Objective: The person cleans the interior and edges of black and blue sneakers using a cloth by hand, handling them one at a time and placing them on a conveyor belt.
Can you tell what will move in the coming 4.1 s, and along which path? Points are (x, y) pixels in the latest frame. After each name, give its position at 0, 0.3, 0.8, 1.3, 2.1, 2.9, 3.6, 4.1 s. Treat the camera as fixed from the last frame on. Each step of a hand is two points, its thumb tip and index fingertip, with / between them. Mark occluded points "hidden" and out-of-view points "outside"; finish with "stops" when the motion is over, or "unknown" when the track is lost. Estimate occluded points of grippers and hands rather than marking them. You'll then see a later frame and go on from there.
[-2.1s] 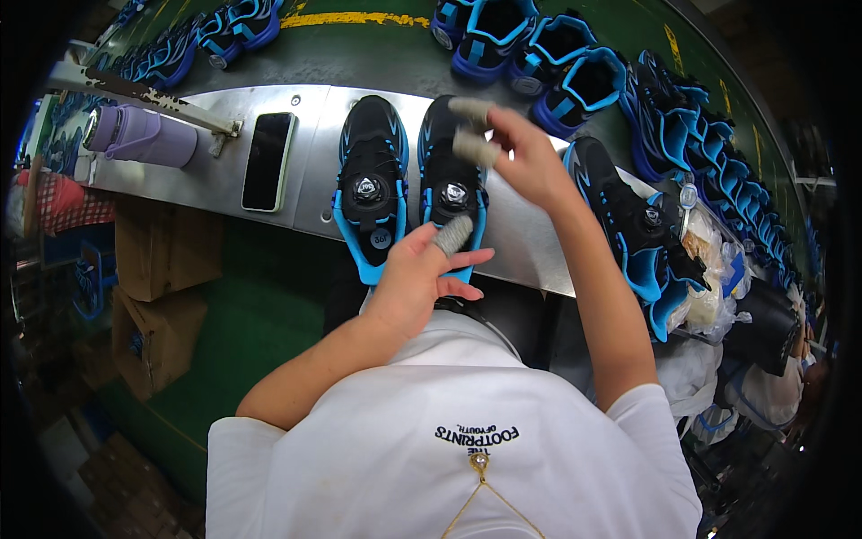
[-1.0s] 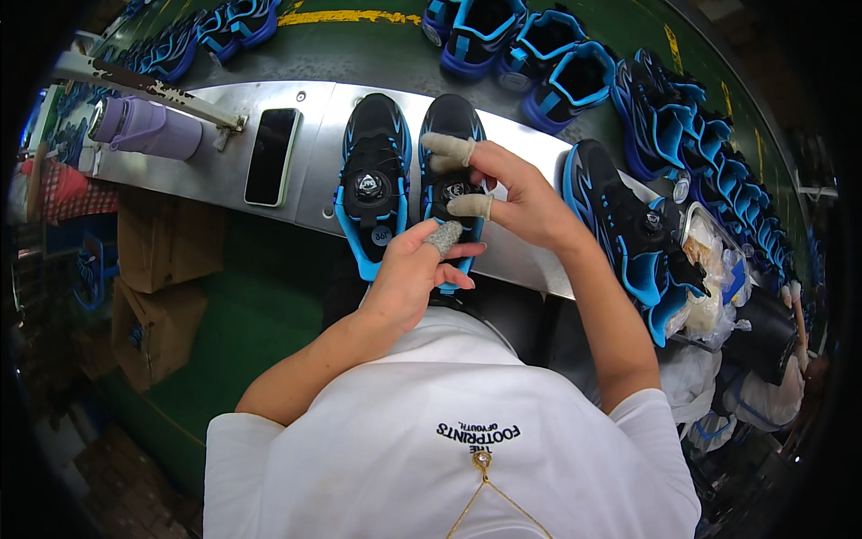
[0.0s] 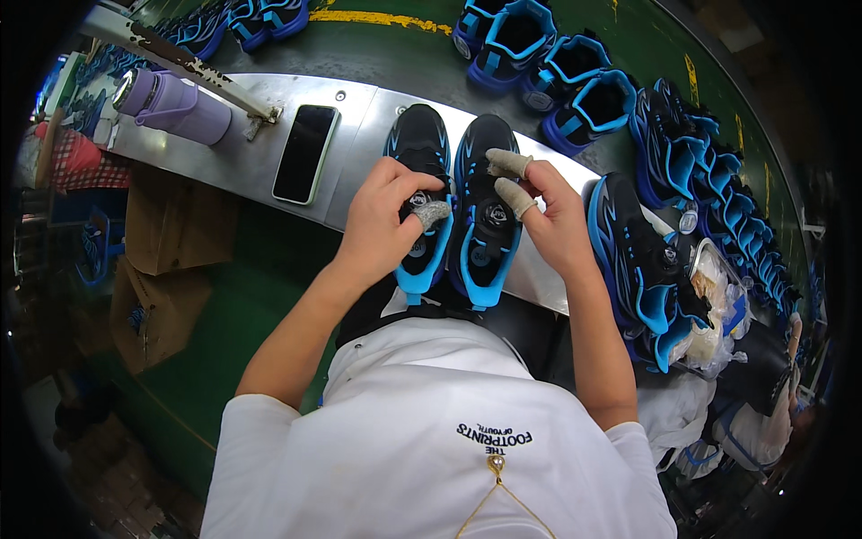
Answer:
black and blue sneaker: (419, 199) (417, 199) (419, 201) (425, 201) (436, 166) (341, 12) stops
black and blue sneaker: (488, 209) (485, 208) (489, 213) (493, 212) (513, 200) (394, 18) stops
black and blue sneaker: (480, 23) (480, 23) (480, 23) (480, 23) outside (469, 118) (457, 212) (461, 231)
black and blue sneaker: (512, 44) (512, 44) (512, 44) (512, 44) (505, 40) (546, 156) (524, 244) (526, 247)
left hand: (425, 208)/(424, 172) (417, 209)/(427, 168) (426, 222)/(433, 181) (439, 224)/(442, 186) (480, 297)/(490, 268) (448, 139)/(434, 75) (450, 204)/(471, 166) (472, 255)/(490, 229)
right hand: (500, 191)/(497, 159) (505, 177)/(496, 156) (506, 180)/(491, 163) (499, 189)/(486, 172) (453, 36)/(478, 27) (497, 180)/(510, 165) (533, 246)/(528, 199) (537, 275)/(526, 242)

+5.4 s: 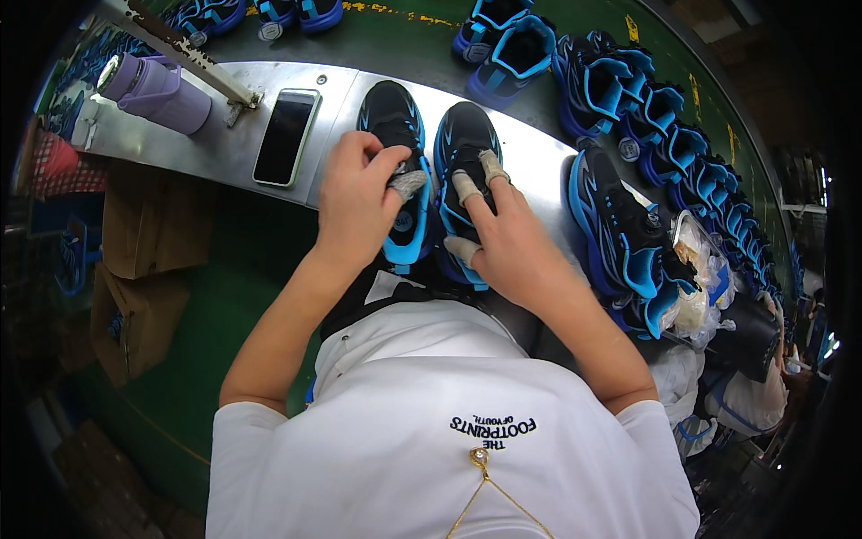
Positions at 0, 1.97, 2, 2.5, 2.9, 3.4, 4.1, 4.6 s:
black and blue sneaker: (396, 175) (418, 185) (420, 185) (420, 185) (427, 182) (421, 182) (427, 173) (427, 173)
black and blue sneaker: (467, 191) (481, 203) (483, 203) stops
left hand: (388, 183)/(405, 150) (414, 193)/(429, 159) (416, 193)/(432, 160) (423, 193)/(437, 157) (425, 194)/(430, 165) (423, 185)/(427, 154) (491, 253)/(501, 242) (491, 252)/(504, 243)
right hand: (466, 235)/(467, 178) (495, 231)/(486, 189) (495, 231)/(487, 187) (494, 234)/(483, 185) (495, 231)/(484, 180) (491, 236)/(479, 187) (492, 227)/(476, 178) (499, 231)/(481, 171)

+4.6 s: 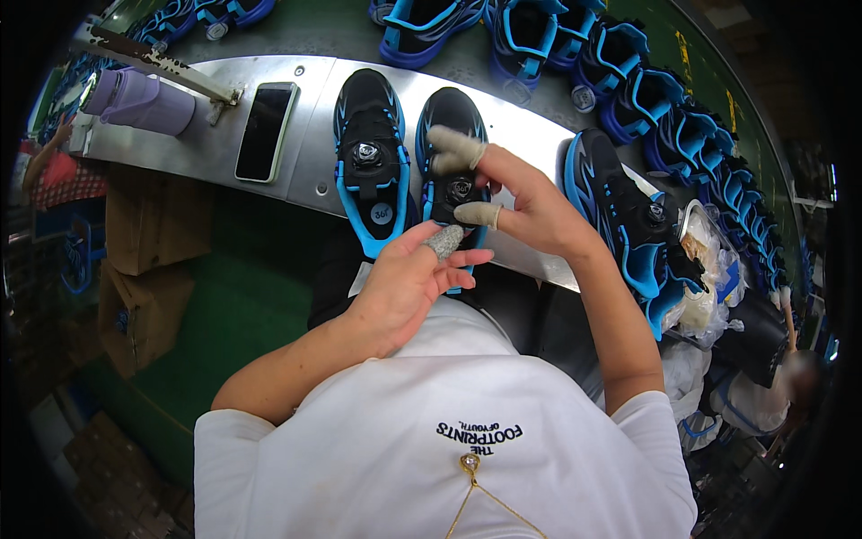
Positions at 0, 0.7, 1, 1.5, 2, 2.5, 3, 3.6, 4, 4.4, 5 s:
black and blue sneaker: (370, 162) (370, 162) (369, 165) (367, 163) (369, 162) (355, 166) (358, 167) (374, 168) (381, 177) (389, 159) (386, 145)
black and blue sneaker: (453, 183) (455, 186) (453, 190) (455, 189) (459, 190) (462, 195) (462, 195) (462, 195) (462, 195) (471, 191) (463, 194)
black and blue sneaker: (523, 40) (523, 40) (523, 40) (523, 40) (523, 40) (523, 40) (523, 40) (523, 40) (523, 40) (523, 40) (449, 11)
black and blue sneaker: (571, 30) (571, 30) (571, 30) (571, 30) (571, 30) (571, 30) (571, 30) (571, 30) (571, 30) (571, 30) outside
left hand: (451, 238)/(469, 227) (428, 225)/(431, 197) (379, 183)/(396, 138) (391, 173)/(387, 134) (374, 182)/(381, 150) (346, 214)/(365, 208) (361, 179)/(355, 169) (371, 188)/(371, 162) (372, 191)/(389, 163) (417, 297)/(454, 256) (420, 279)/(438, 239)
right hand: (460, 215)/(436, 150) (454, 203)/(458, 142) (469, 173)/(469, 111) (461, 161)/(451, 118) (446, 163)/(437, 138) (389, 178)/(349, 141) (387, 195)/(366, 106) (402, 196)/(380, 130) (394, 178)/(381, 133) (451, 52)/(473, 6) (454, 52)/(443, 39)

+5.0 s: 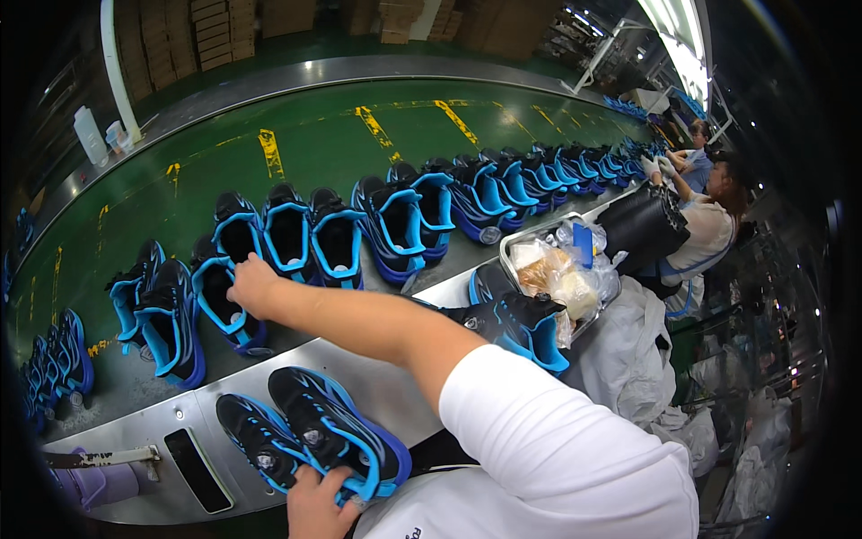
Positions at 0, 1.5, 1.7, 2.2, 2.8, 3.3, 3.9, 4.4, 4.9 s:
black and blue sneaker: (267, 442) (206, 290) stops
black and blue sneaker: (337, 431) (248, 282) stops
black and blue sneaker: (135, 294) (148, 320) (163, 351) (324, 446) (330, 436) (333, 443) stops
black and blue sneaker: (171, 323) (190, 318) (203, 330) (380, 417) (381, 416) (382, 417) (381, 419) (388, 426) (388, 422)
black and blue sneaker: (226, 299) (324, 265) stops
black and blue sneaker: (238, 233) (333, 211) stops
left hand: (359, 501)/(347, 471) (176, 323)/(160, 322) (187, 340)/(175, 340) (336, 458)/(307, 440) (345, 445)/(351, 429) (343, 449)/(351, 427) (349, 457)/(354, 433) (344, 436)/(339, 420) (338, 448)/(341, 417)
right hand: (256, 309)/(242, 302) (374, 326)/(355, 326) (372, 372)/(338, 355) (408, 420)/(360, 403) (409, 419)/(375, 422) (405, 423)/(379, 426) (415, 438)/(395, 434) (404, 409)/(382, 401) (405, 428)/(381, 421)

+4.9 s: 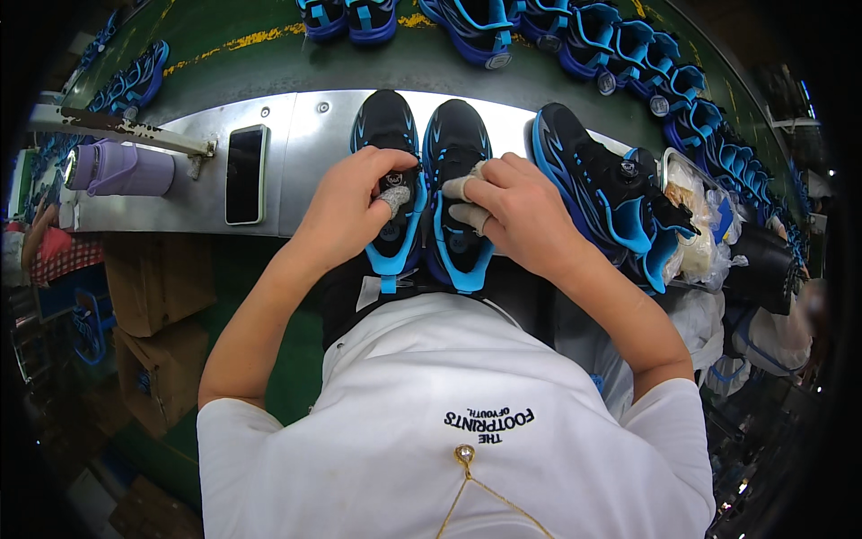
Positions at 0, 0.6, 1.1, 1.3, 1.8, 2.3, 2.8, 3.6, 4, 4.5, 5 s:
left hand: (385, 199)/(409, 165) (380, 192)/(395, 159) (395, 198)/(401, 162) (392, 193)/(408, 150) (394, 200)/(402, 161) (399, 197)/(400, 161) (389, 192)/(398, 159) (465, 233)/(483, 228) (469, 243)/(487, 237) (466, 239)/(485, 237) (455, 226)/(447, 216)
right hand: (469, 215)/(450, 191) (468, 205)/(441, 178) (464, 217)/(449, 169) (473, 207)/(449, 162) (471, 224)/(442, 173) (460, 218)/(448, 175) (467, 219)/(457, 178) (475, 218)/(460, 172) (479, 211)/(470, 156) (472, 217)/(457, 183) (485, 225)/(498, 153)

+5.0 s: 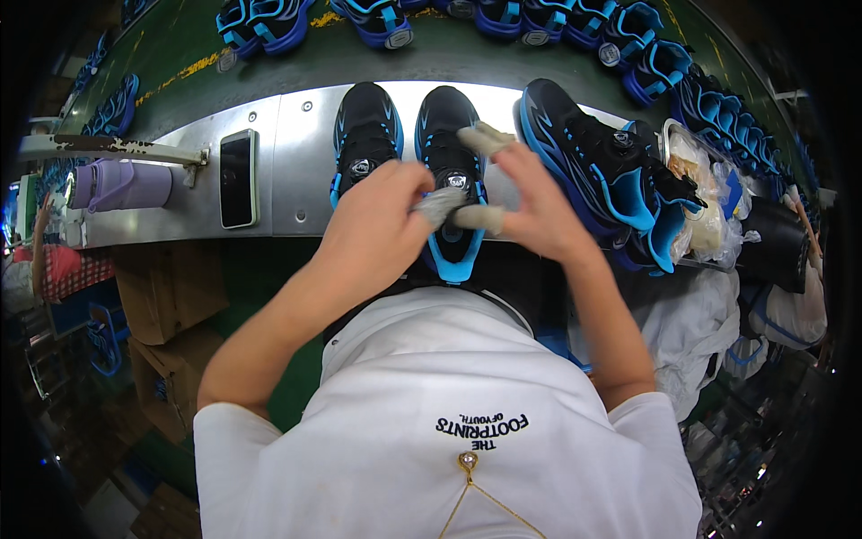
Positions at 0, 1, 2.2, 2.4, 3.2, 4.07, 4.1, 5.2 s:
black and blue sneaker: (366, 164) (366, 164) (369, 172) (372, 173) (371, 174) (359, 177) (360, 182) (265, 133)
black and blue sneaker: (451, 182) (460, 176) (447, 183) (446, 182) (447, 182) (440, 185) (440, 185) (349, 122)
black and blue sneaker: (376, 20) (376, 20) (376, 20) (376, 20) (376, 20) (376, 20) (376, 20) outside
left hand: (436, 210)/(430, 201) (444, 203)/(455, 168) (372, 186)/(379, 146) (369, 190)/(377, 153) (381, 187)/(358, 156) (367, 202)/(373, 174) (372, 213)/(381, 185) (313, 216)/(314, 182)
right hand: (473, 207)/(482, 131) (463, 216)/(459, 139) (415, 124)/(409, 111) (409, 127)/(402, 115) (414, 137)/(403, 123) (384, 140)/(369, 116) (391, 151)/(376, 127) outside

